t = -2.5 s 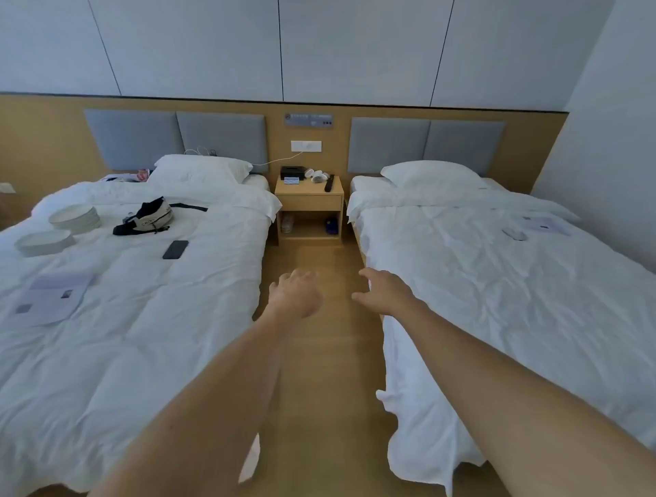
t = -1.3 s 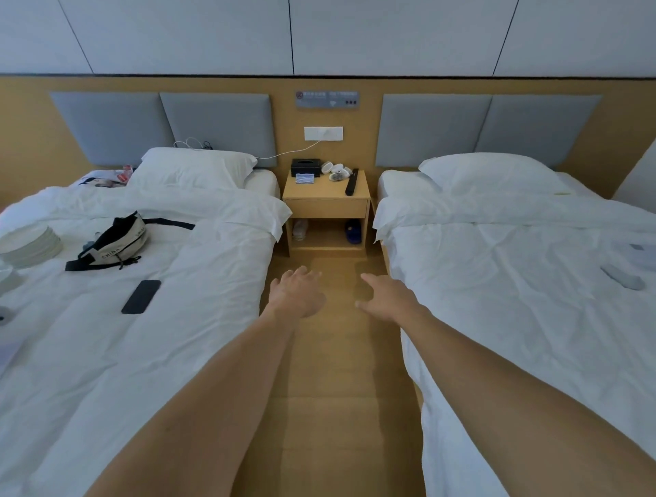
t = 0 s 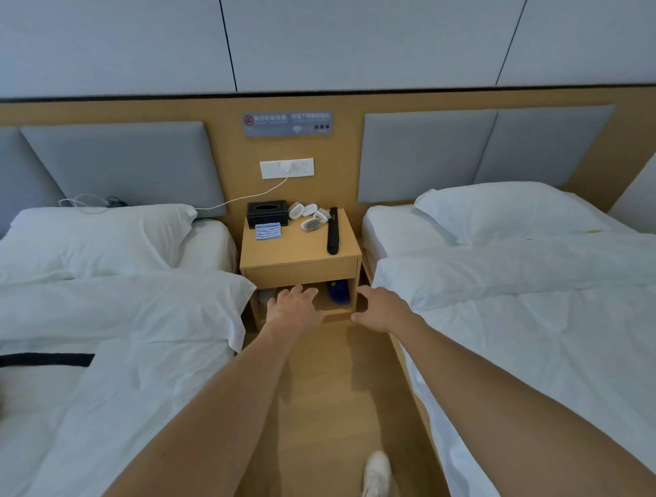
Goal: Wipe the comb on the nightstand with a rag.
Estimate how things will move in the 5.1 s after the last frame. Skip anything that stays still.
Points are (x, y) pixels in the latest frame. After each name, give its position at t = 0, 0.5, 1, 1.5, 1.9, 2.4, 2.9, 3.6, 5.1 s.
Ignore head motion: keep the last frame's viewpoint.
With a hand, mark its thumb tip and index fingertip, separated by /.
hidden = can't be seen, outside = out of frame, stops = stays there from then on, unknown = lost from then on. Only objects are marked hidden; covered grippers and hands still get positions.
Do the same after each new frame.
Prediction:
blue and white striped rag: (268, 232) (268, 232) (268, 232) (268, 232) (268, 232) (268, 232) (271, 235) (279, 213) (284, 126)
white loop-handled brush: (322, 215) (322, 215) (322, 215) (322, 215) (322, 215) (322, 215) (318, 215) (321, 205) (293, 139)
left hand: (322, 311)/(315, 286) (311, 236)/(306, 221) (307, 207)/(300, 200) (296, 192)/(292, 188) (286, 214)/(283, 212) (274, 230)/(272, 226) (271, 238)/(272, 234) (279, 215)/(276, 212) (282, 128)/(286, 127)
right hand: (352, 316)/(358, 286) (332, 235)/(333, 219) (325, 209)/(327, 200) (315, 187)/(320, 182) (313, 201)/(317, 200) (317, 209)/(318, 205) (318, 215)/(321, 208) (322, 201)/(325, 198) (293, 136)/(289, 132)

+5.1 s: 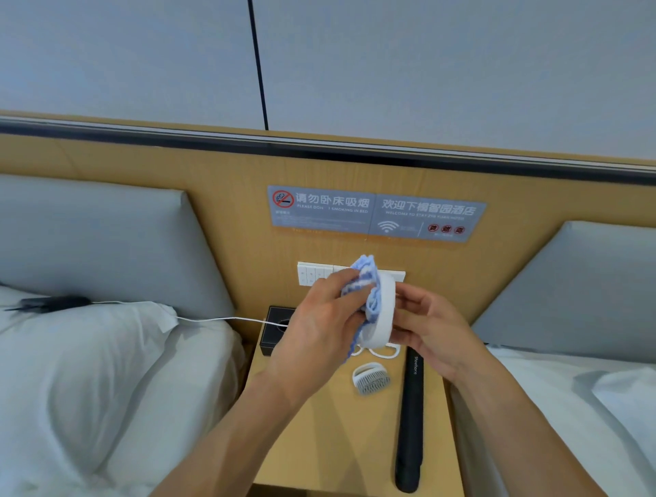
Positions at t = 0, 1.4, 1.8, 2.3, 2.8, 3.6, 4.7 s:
blue and white striped rag: (364, 292) (360, 316) (334, 314) (341, 297) (390, 295) (370, 345) (357, 319)
white loop-handled brush: (380, 309) (395, 290) (388, 302) (383, 318) (412, 305) (408, 301) (387, 303)
left hand: (354, 308)/(369, 298) (372, 321)/(369, 291) (351, 316)/(358, 287) (349, 287)/(349, 264) (369, 312)/(403, 291) (374, 338)/(403, 307) (370, 306)/(360, 273)
right hand: (381, 313)/(373, 287) (383, 304)/(399, 267) (415, 273)/(398, 284) (398, 328)/(376, 300) (411, 313)/(397, 265) (407, 304)/(397, 266) (381, 331)/(384, 267)

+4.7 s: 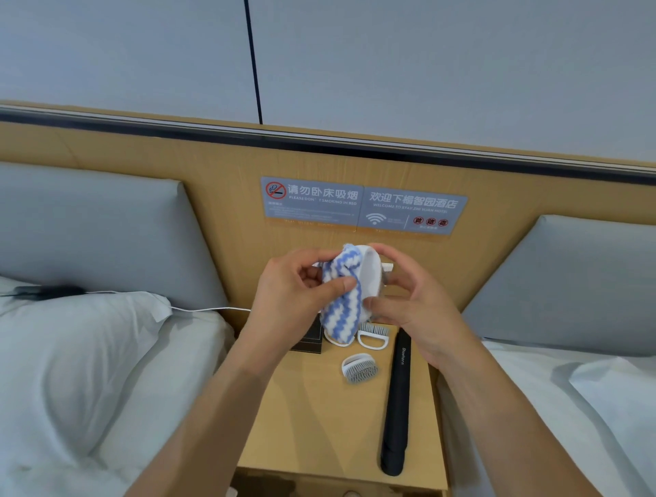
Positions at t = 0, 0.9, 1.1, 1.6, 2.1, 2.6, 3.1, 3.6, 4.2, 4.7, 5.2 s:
blue and white striped rag: (341, 295) (346, 279) (326, 303) (260, 332) (224, 383) (220, 393) (246, 381) (264, 379) (310, 327) (390, 267) (388, 262)
white loop-handled brush: (368, 279) (358, 296) (354, 280) (304, 341) (251, 415) (239, 420) (250, 424) stops
white loop-handled brush: (360, 368) (360, 368) (360, 368) (360, 368) (360, 368) (360, 368) (360, 368) (355, 372) (367, 337) (394, 306) (408, 289)
left hand: (353, 281)/(344, 252) (353, 279)/(355, 257) (332, 308)/(336, 287) (259, 327)/(258, 304) (221, 373)/(219, 363) (215, 388)/(215, 376) (243, 376)/(240, 361) (261, 377)/(260, 363) (308, 321)/(311, 306) (394, 254)/(420, 236) (387, 246)/(404, 232)
right hand: (363, 307)/(367, 248) (351, 309)/(346, 284) (355, 302)/(343, 288) (313, 358)/(314, 338) (261, 432)/(268, 421) (243, 437)/(258, 425) (363, 360)/(386, 364) (351, 368)/(363, 365) (367, 341)/(365, 323) (397, 292)/(385, 273) (419, 276)/(401, 261)

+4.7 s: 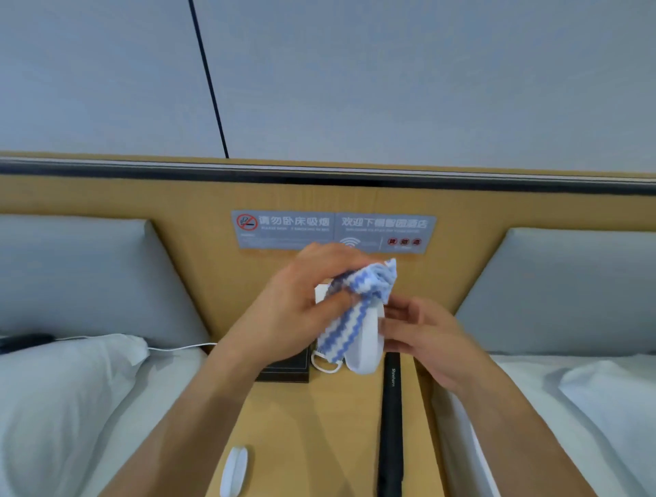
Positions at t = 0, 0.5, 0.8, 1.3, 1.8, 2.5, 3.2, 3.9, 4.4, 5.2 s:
blue and white striped rag: (354, 302) (353, 296) (353, 285) (342, 288) (346, 333) (276, 305) (330, 247) (352, 288) (332, 336) (322, 318)
white loop-handled brush: (366, 338) (377, 320) (369, 303) (366, 300) (373, 291) (332, 321) (347, 280) (369, 289) (367, 290) (357, 278)
left hand: (356, 289)/(380, 269) (351, 280)/(366, 264) (335, 287)/(358, 265) (312, 296)/(365, 286) (353, 342)/(371, 309) (302, 328)/(321, 300) (312, 277)/(342, 235) (331, 298)/(376, 277) (337, 316)/(359, 296) (339, 309)/(341, 276)
right hand: (368, 323)/(355, 303) (385, 308)/(369, 290) (375, 295)/(358, 286) (374, 294)/(356, 282) (372, 283)/(362, 281) (350, 304)/(335, 300) (355, 278)/(346, 241) (372, 281)/(355, 251) (359, 279)/(354, 263) (361, 281)/(358, 252)

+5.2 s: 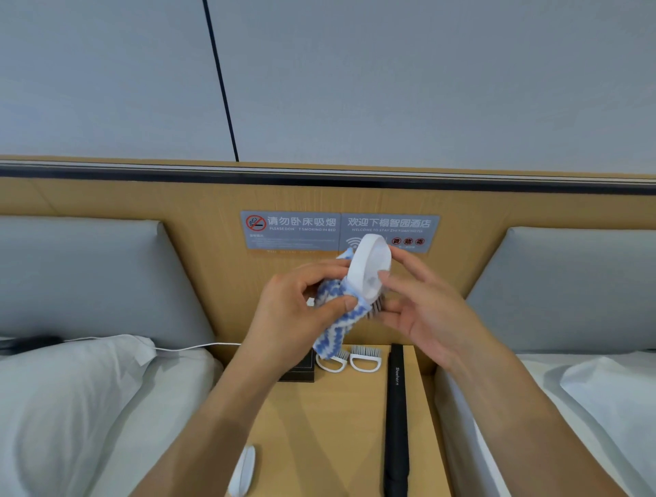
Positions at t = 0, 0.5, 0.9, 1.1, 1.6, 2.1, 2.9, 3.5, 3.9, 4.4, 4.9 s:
blue and white striped rag: (336, 310) (325, 302) (318, 290) (325, 288) (327, 298) (272, 334) (228, 418) (239, 411) (264, 402) (275, 410) (297, 376)
white loop-handled brush: (369, 272) (359, 279) (351, 286) (356, 276) (355, 286) (320, 358) (274, 475) (269, 471) stops
left hand: (352, 302)/(353, 270) (343, 270)/(340, 261) (340, 239)/(331, 258) (350, 245)/(339, 249) (340, 316)/(341, 296) (277, 350)/(273, 309) (232, 413)/(223, 399) (243, 407)/(234, 394) (266, 401)/(258, 386) (277, 404)/(268, 393) (300, 382)/(291, 358)
right hand: (372, 276)/(368, 248) (359, 298)/(364, 238) (359, 302)/(355, 241) (355, 296)/(364, 235) (354, 303)/(354, 259) (324, 367)/(319, 353) (276, 482)/(287, 469) (295, 448)/(304, 439) (364, 371)/(364, 349) (366, 365)/(369, 354) (361, 373)/(358, 355)

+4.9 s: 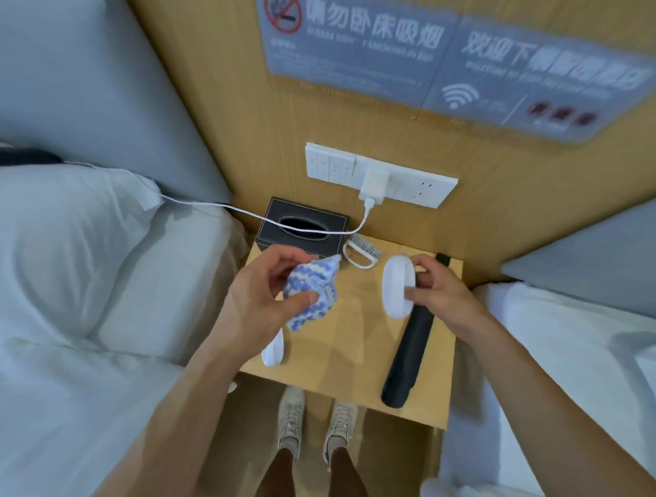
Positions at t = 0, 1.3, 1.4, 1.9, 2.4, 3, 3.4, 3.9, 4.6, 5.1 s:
blue and white striped rag: (312, 289) (391, 326) (386, 312) (387, 354) (405, 324) (350, 257) (313, 242) (353, 179) (386, 295) (365, 294)
white loop-handled brush: (399, 286) (445, 333) (426, 339) (436, 305) (446, 236) (450, 197) (425, 251) (389, 285) (444, 277) (454, 243)
left hand: (314, 296)/(308, 263) (349, 329)/(421, 317) (343, 300)/(434, 274) (319, 339)/(422, 356) (449, 371)/(457, 276) (372, 267)/(372, 192) (332, 241)/(356, 160) (332, 214)/(376, 105) (347, 286)/(410, 287) (356, 261)/(437, 287)
right hand: (397, 292)/(400, 269) (475, 317)/(453, 225) (460, 318)/(428, 235) (456, 279)/(417, 223) (437, 241)/(413, 188) (425, 238)/(459, 138) (473, 229)/(431, 214) (398, 331)/(377, 210) (448, 298)/(430, 146) (461, 251)/(451, 130)

